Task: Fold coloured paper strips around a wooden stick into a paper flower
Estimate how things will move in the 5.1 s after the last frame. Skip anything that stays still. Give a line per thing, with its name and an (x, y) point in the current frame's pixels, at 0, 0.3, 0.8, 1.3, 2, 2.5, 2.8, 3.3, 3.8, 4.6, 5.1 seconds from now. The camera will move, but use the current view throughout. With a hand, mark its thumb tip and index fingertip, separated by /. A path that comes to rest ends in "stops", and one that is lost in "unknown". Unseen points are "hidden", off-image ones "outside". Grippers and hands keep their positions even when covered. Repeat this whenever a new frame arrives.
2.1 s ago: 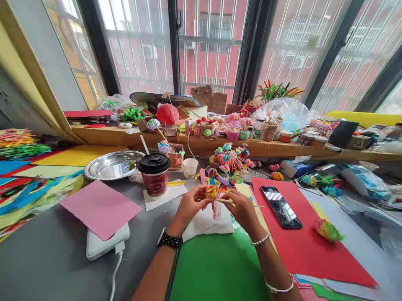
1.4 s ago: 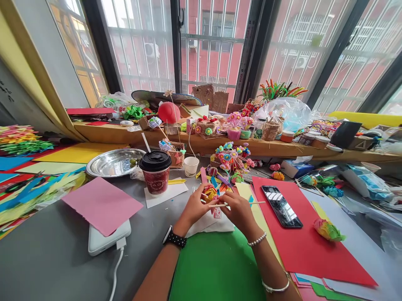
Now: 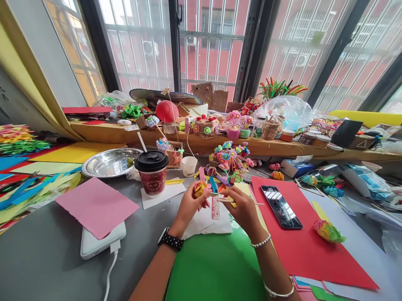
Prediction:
yellow and pink paper flower: (200, 190) (205, 191) (214, 185) (214, 198) (215, 205) (217, 205) (217, 205) (216, 199) (217, 198) (217, 200) (216, 205)
thin wooden stick: (241, 202) (230, 206) (237, 202) (240, 204) (236, 205) (237, 204) stops
left hand: (211, 190)/(207, 185) (212, 190)/(210, 187) (208, 186)/(207, 178) (218, 198)/(218, 195) (214, 199)/(217, 199) (214, 199)/(214, 198) (214, 197)/(214, 198) (217, 199)/(217, 193) (217, 199)/(217, 195) (216, 198)/(218, 196) (215, 200)/(216, 198)
right hand: (222, 199)/(219, 196) (214, 205)/(209, 202) (221, 196)/(219, 195) (221, 195)/(220, 197) (222, 201)/(213, 194) (221, 200)/(216, 195) (221, 200)/(217, 196) (223, 197)/(221, 190) (223, 196)/(219, 190) stops

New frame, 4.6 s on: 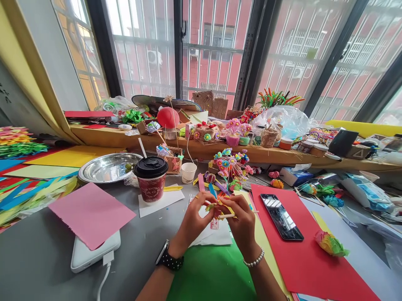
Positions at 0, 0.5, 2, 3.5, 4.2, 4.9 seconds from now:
yellow and pink paper flower: (217, 209) (216, 215) (217, 229) (218, 237) (219, 234) (218, 232)
left hand: (216, 207)/(218, 205) (215, 209)/(216, 207) (219, 217)/(216, 214) (219, 223)/(216, 218) (219, 220)/(215, 218) (219, 218)/(217, 215)
right hand: (223, 206)/(219, 200) (222, 206)/(219, 202) (218, 214)/(222, 213) (219, 218)/(222, 218) (219, 218)/(221, 217) (218, 217)/(221, 215)

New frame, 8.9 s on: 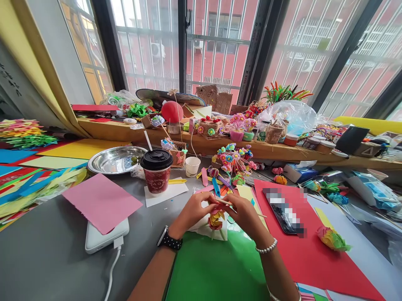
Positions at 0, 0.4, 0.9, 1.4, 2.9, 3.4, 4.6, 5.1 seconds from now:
yellow and pink paper flower: (216, 219) (215, 222) (214, 224) (214, 224) (217, 210) (217, 213) (215, 209) (215, 209)
left hand: (218, 205)/(217, 208) (218, 201)/(222, 202) (220, 209)/(223, 208) (219, 205)/(221, 207) (218, 198)/(218, 194) (216, 199)/(216, 198) (214, 192)/(213, 192) (213, 192)/(212, 192)

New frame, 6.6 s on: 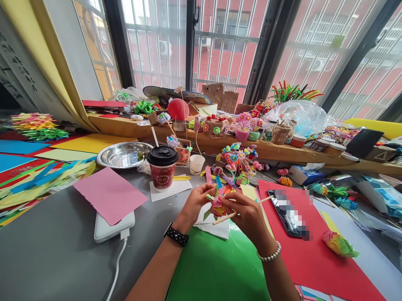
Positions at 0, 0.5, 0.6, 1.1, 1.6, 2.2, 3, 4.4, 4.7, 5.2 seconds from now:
yellow and pink paper flower: (218, 207) (218, 207) (218, 202) (227, 186) (232, 187) (237, 187) (235, 190) (225, 194) stops
thin wooden stick: (242, 210) (243, 210) (244, 207) (250, 194) (254, 193) (254, 197) (252, 193) (250, 203) (257, 194) (252, 205)
left hand: (218, 190)/(216, 191) (219, 190)/(216, 190) (214, 187)/(212, 185) (222, 194)/(225, 193) (225, 204)/(232, 206) (226, 201)/(231, 196) (225, 203)/(232, 200) (230, 208)/(228, 186) (226, 204)/(224, 185) (227, 205)/(226, 187)
right hand: (226, 205)/(218, 200) (226, 205)/(217, 199) (229, 200)/(222, 195) (243, 190)/(240, 190) (236, 192)/(239, 195) (235, 192)/(238, 197) (237, 190)/(241, 197) (229, 202)/(228, 203) (254, 188)/(246, 195) (231, 203)/(230, 203)

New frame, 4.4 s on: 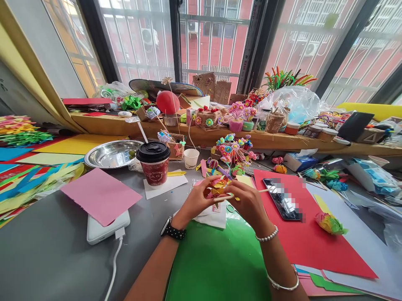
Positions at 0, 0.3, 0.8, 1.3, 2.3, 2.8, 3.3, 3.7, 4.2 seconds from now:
thin wooden stick: (244, 193) (251, 184) (246, 195) (247, 202) (250, 199) (242, 195) (245, 197) (245, 198) (242, 195)
left hand: (224, 199)/(222, 178) (221, 196)/(218, 177) (222, 197)/(220, 180) (223, 199)/(223, 182) (222, 198)/(218, 178) (215, 194)/(217, 193) stops
right hand: (224, 194)/(223, 195) (247, 179)/(240, 185) (226, 194)/(224, 195) (222, 197)/(223, 195) (222, 192)/(221, 194) (220, 194)/(219, 195) (220, 196)/(220, 197) (219, 196)/(219, 197) (219, 194)/(216, 195)

